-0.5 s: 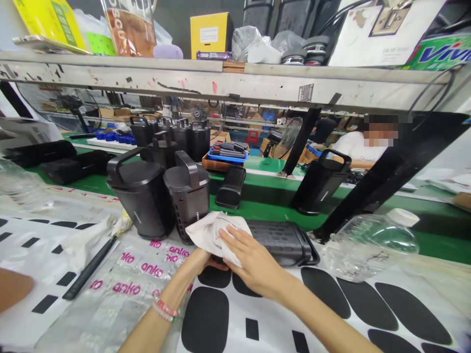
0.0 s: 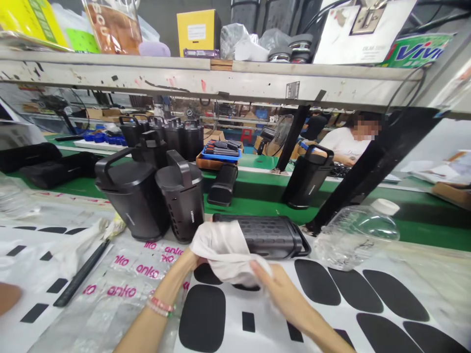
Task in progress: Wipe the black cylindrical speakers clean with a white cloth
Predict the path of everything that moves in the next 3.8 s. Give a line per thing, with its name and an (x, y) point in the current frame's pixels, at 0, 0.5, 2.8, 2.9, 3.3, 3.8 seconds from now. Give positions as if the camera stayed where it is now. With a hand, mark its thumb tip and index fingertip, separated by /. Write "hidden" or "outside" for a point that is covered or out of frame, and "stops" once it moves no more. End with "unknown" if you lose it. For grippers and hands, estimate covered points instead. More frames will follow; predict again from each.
white cloth: (228, 253) (327, 292) hidden outside (307, 192) (215, 231)
clear plastic bottle with white cap: (355, 236) (355, 236) hidden (403, 239) (372, 229) (372, 229)
left hand: (212, 221)/(223, 233) (212, 215)/(223, 228) (230, 254)/(212, 210) (229, 253)/(212, 210) (227, 251)/(213, 211) (224, 245)/(218, 214)
right hand: (252, 260)/(242, 265) (331, 276)/(329, 277) unknown

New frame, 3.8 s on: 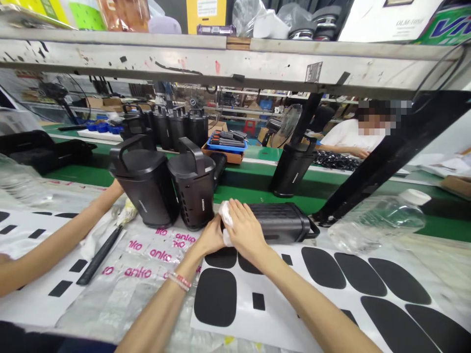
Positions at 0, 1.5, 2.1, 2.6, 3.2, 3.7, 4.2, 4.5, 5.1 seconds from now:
black cylindrical speaker with handle: (266, 224) hidden (266, 222) (264, 220) (264, 219) (270, 227) (266, 227) (258, 228) (259, 232)
white cloth: (227, 220) (225, 225) (229, 215) (295, 283) (338, 266) (312, 274) (364, 266) (304, 217) (350, 252)
right hand: (230, 225)/(228, 208) (226, 239)/(221, 223) (228, 231)/(226, 211) (299, 259)/(291, 259) (342, 241)/(335, 235) (307, 255)/(308, 251) (356, 250)/(346, 247) (294, 224)/(293, 216) (364, 237)/(348, 236)

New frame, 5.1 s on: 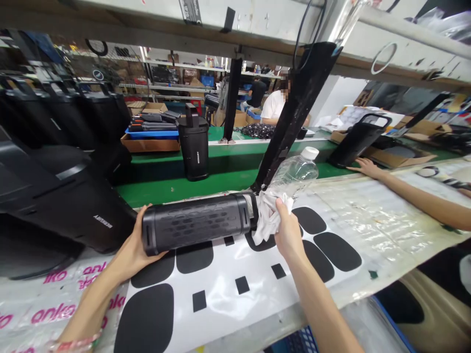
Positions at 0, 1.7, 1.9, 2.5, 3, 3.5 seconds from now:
black cylindrical speaker with handle: (197, 223) hidden (218, 237) (219, 227) (231, 235) (218, 237)
white cloth: (271, 215) (186, 245) (280, 215) (275, 233) (287, 209) (281, 209)
right hand: (278, 199)/(270, 200) (193, 260)/(178, 236) (275, 213)/(274, 208) (269, 213)/(268, 216) (286, 223)/(295, 224) (283, 212)/(283, 205)

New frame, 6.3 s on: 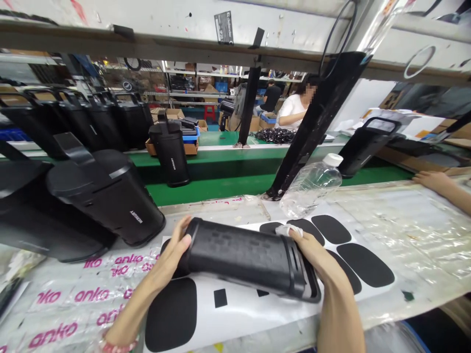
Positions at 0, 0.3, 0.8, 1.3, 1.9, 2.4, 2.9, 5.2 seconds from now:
black cylindrical speaker with handle: (243, 257) (239, 254) (235, 257) (234, 261) (245, 254) (215, 215) (248, 255) (252, 274)
white cloth: (291, 232) (294, 222) (301, 220) (311, 265) (309, 220) (296, 237) (302, 239) hidden
left hand: (187, 236)/(189, 219) (185, 234)/(189, 215) (185, 234)/(190, 215) (185, 244)/(189, 217) (237, 284)/(222, 208) (221, 247)/(182, 190) (222, 295)/(228, 253) (205, 304)/(207, 246)
right hand: (287, 227)/(291, 230) (293, 220)/(290, 224) (302, 219)/(296, 216) (320, 246)/(304, 243) (332, 204)/(307, 197) (322, 209)/(303, 197) (307, 214)/(298, 213) unknown

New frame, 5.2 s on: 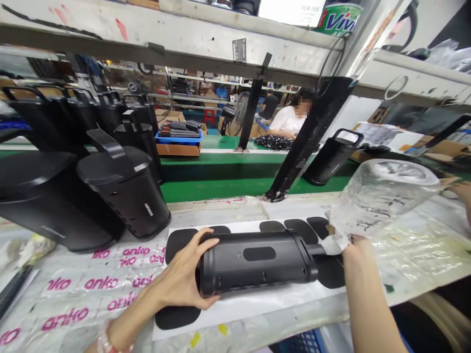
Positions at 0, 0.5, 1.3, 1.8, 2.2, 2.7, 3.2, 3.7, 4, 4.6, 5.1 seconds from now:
black cylindrical speaker with handle: (255, 263) (250, 251) (249, 242) (247, 238) (244, 241) (244, 236) (244, 235) (250, 241) (251, 244) stops
white cloth: hidden hidden (329, 158) (219, 242) (216, 242) (280, 254) (223, 219) (223, 227) stops
left hand: (211, 291)/(215, 238) (213, 286)/(205, 229) (214, 280)/(212, 235) (213, 266)/(204, 221) (209, 259)/(213, 231) (216, 266)/(203, 219) (215, 265)/(202, 213) (204, 270)/(195, 241) stops

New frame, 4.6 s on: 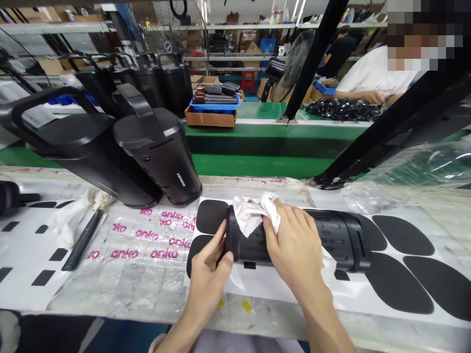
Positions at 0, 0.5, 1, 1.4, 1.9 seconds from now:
left hand: (231, 245)/(226, 221) (230, 248)/(225, 222) (197, 263)/(198, 277) (198, 263)/(203, 278) (231, 241)/(225, 211)

